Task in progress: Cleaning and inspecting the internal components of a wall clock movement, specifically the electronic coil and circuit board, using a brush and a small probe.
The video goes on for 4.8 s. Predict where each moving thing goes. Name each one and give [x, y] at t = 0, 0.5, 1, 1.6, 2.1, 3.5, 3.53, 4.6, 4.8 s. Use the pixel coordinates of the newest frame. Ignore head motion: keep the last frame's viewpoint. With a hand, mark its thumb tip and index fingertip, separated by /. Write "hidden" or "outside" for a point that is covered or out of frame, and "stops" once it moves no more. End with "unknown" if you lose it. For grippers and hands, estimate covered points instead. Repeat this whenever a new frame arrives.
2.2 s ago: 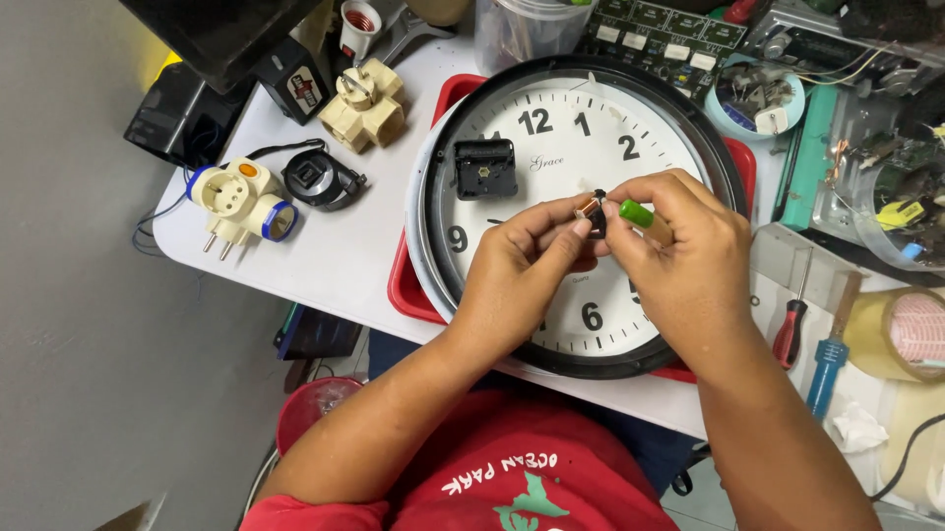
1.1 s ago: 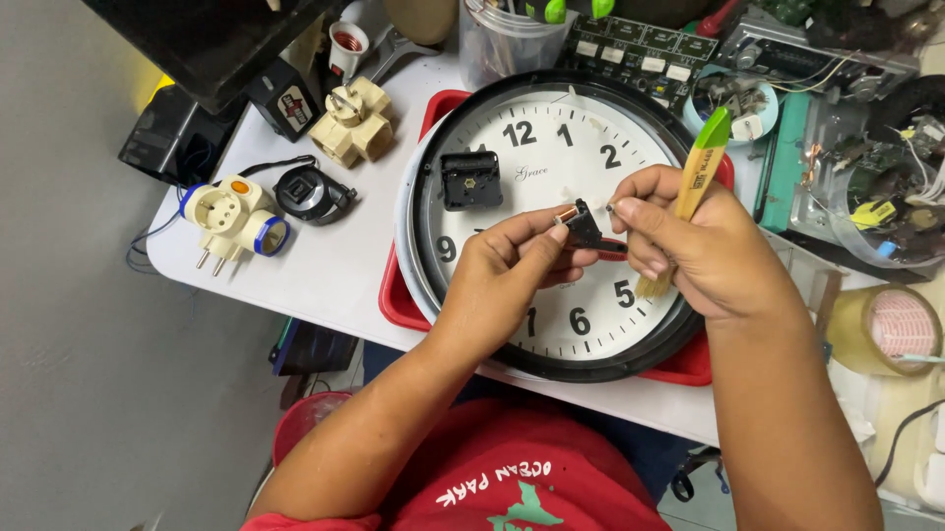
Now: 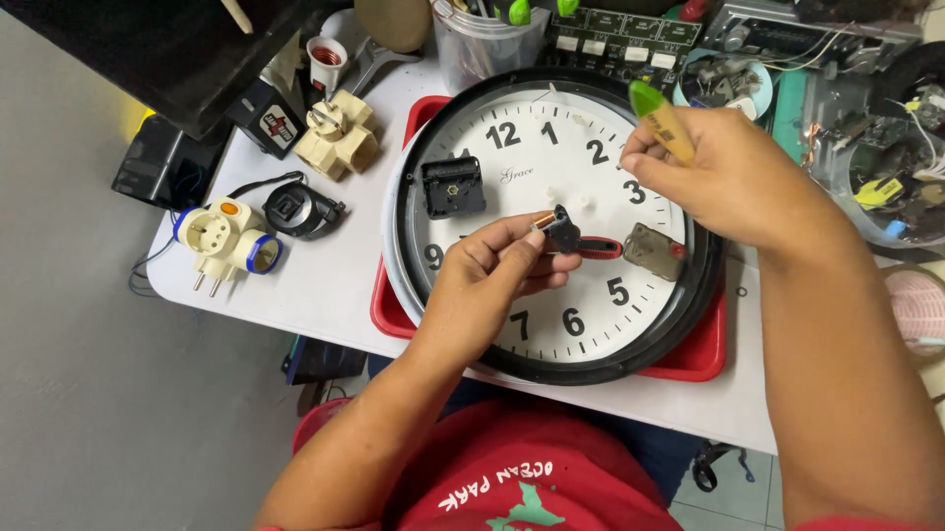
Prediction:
black clock coil and circuit board assembly: [558, 229] [512, 203] [518, 209] [528, 214] [546, 225] [552, 229] [552, 228] [553, 228] [524, 211]
wooden paintbrush with green tip: [679, 145] [606, 141] [601, 143] [629, 151] [661, 179] [624, 247] [624, 248] [669, 187] [653, 152]
tiny magnetic rotor gear: hidden hidden hidden [578, 163] [579, 196] [556, 213] [556, 213] [599, 189] [608, 175]
left hand: [538, 236]/[559, 217] [490, 212]/[507, 194] [497, 217]/[515, 201] [510, 225]/[527, 202] [523, 235]/[547, 214] [533, 238]/[558, 212] [533, 238]/[558, 212] [532, 235]/[557, 211] [504, 220]/[522, 198]
right hand: [636, 164]/[628, 167] [588, 158]/[599, 172] [585, 159]/[589, 168] [589, 161]/[605, 176] [592, 194]/[586, 196] [574, 220]/[570, 217] [573, 220]/[570, 218] [615, 193]/[614, 195] [623, 174]/[618, 183]

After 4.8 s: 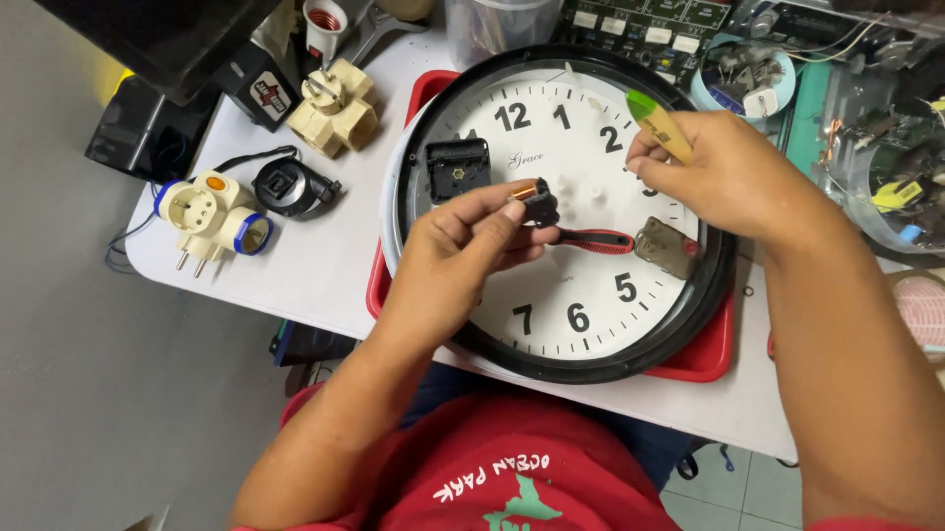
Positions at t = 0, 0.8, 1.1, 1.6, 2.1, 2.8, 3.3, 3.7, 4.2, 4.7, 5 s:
black clock coil and circuit board assembly: [537, 202] [544, 179] [545, 180] [543, 181] [557, 198] [591, 240] [592, 242] [597, 247] [602, 251] stops
wooden paintbrush with green tip: [675, 143] [647, 123] [650, 122] [673, 106] [683, 190] [681, 239] [668, 267] [668, 272] [676, 281] [667, 289] [667, 290]
left hand: [517, 212]/[535, 188] [526, 183]/[546, 167] [528, 182]/[547, 168] [526, 183]/[545, 169] [539, 201]/[562, 188] [576, 247]/[598, 221] [570, 238]/[599, 223] [574, 244]/[605, 234] [576, 257]/[584, 213] [583, 260]/[585, 235] [583, 259]/[587, 237]
right hand: [641, 166]/[634, 174] [619, 150]/[608, 161] [623, 149]/[610, 159] [635, 121]/[635, 138] [640, 186]/[691, 225] [616, 232]/[602, 216] [601, 278]/[598, 212] [599, 285]/[598, 222] [603, 287]/[605, 227] stops

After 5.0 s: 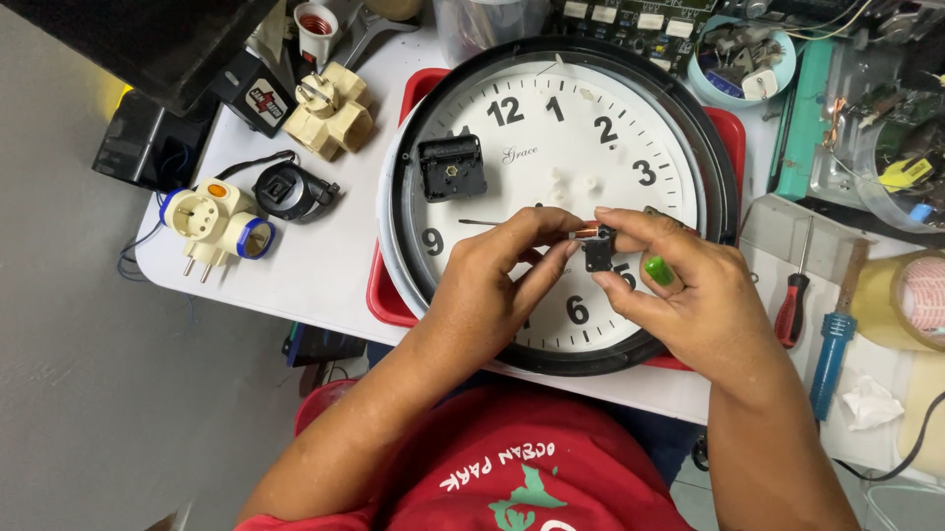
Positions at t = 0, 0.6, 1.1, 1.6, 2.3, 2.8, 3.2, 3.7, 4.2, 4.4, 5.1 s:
black clock coil and circuit board assembly: [596, 246] [597, 245] [594, 245] [504, 192] [490, 186] [500, 188] [505, 190] [507, 191] [517, 198] [530, 207] [545, 229]
wooden paintbrush with green tip: [664, 279] [667, 278] [665, 279] [778, 188] [759, 111] [685, 121] [658, 126] [646, 133] [661, 125] [703, 120] [719, 149]
left hand: [576, 250]/[580, 228] [576, 250]/[579, 229] [577, 251]/[581, 226] [486, 198]/[482, 174] [473, 190]/[468, 170] [484, 193]/[479, 173] [489, 198]/[486, 178] [490, 198]/[489, 176] [501, 206]/[499, 186] [512, 214]/[511, 196] [527, 227]/[533, 209]
right hand: [603, 285]/[601, 218] [604, 286]/[605, 216] [599, 285]/[599, 216] [730, 176]/[697, 167] [694, 130]/[687, 127] [639, 138]/[687, 152] [634, 146]/[647, 157] [628, 154]/[628, 159] [627, 137]/[630, 131] [644, 136]/[633, 136] [655, 155]/[671, 178]

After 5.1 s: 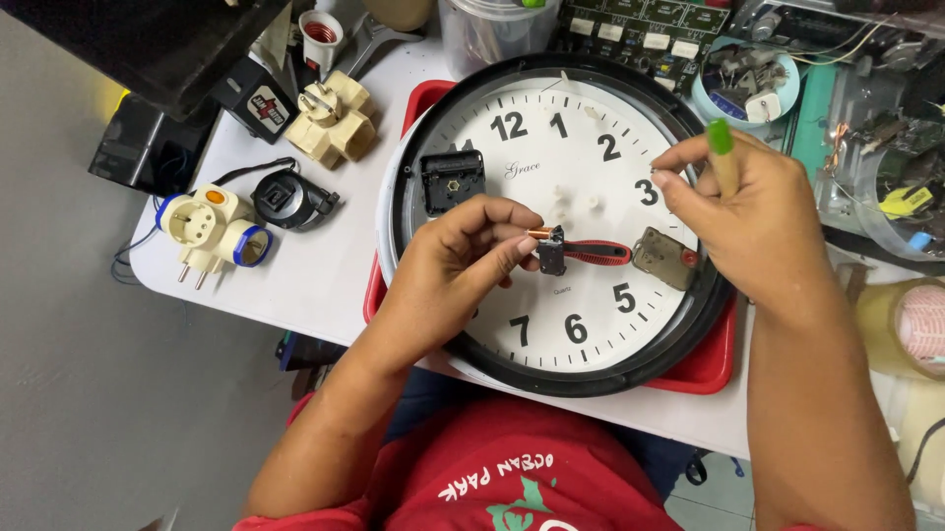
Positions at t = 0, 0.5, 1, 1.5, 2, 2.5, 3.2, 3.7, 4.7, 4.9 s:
black clock coil and circuit board assembly: [549, 249] [552, 248] [552, 247] [552, 248] [524, 228] [536, 255] [559, 273] [467, 234] [403, 218] [404, 211]
wooden paintbrush with green tip: [727, 176] [674, 184] [677, 182] [681, 182] [744, 200] [594, 327] [583, 331] stops
left hand: [532, 246]/[538, 228] [535, 249]/[539, 228] [534, 248]/[537, 228] [535, 248]/[541, 230] [505, 230]/[505, 206] [514, 267]/[521, 248] [529, 287]/[533, 280] [442, 248]/[440, 234] [385, 233]/[373, 219] [386, 224]/[379, 212]
right hand: [661, 176]/[676, 200] [642, 189]/[658, 206] [647, 191]/[646, 196] [642, 191]/[674, 206] [722, 205]/[737, 189] [569, 326]/[568, 313] [556, 337]/[559, 308] [567, 333]/[569, 303] [584, 292]/[584, 257] [569, 278]/[569, 248]

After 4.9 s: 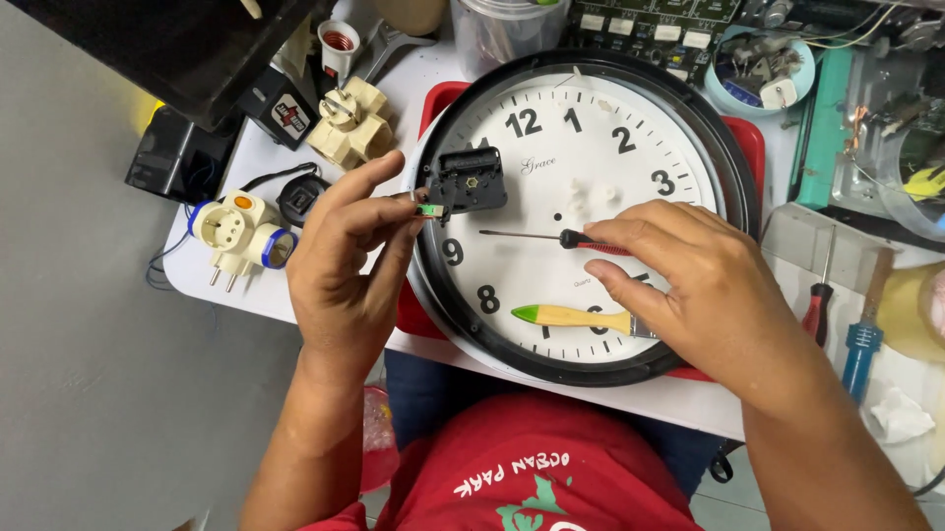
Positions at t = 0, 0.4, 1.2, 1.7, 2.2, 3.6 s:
black clock coil and circuit board assembly: [431, 207] [451, 206] [479, 230] [490, 231] [505, 226] [504, 227]
left hand: [414, 221]/[408, 209] [431, 226]/[434, 211] [453, 243]/[458, 227] [454, 247]/[464, 208] [504, 248]/[486, 205] [519, 267]/[492, 198]
right hand: [593, 268]/[592, 238] [494, 230]/[479, 189] [499, 240]/[470, 221] [512, 249]/[494, 224] [532, 248]/[512, 219] [528, 246]/[522, 221]

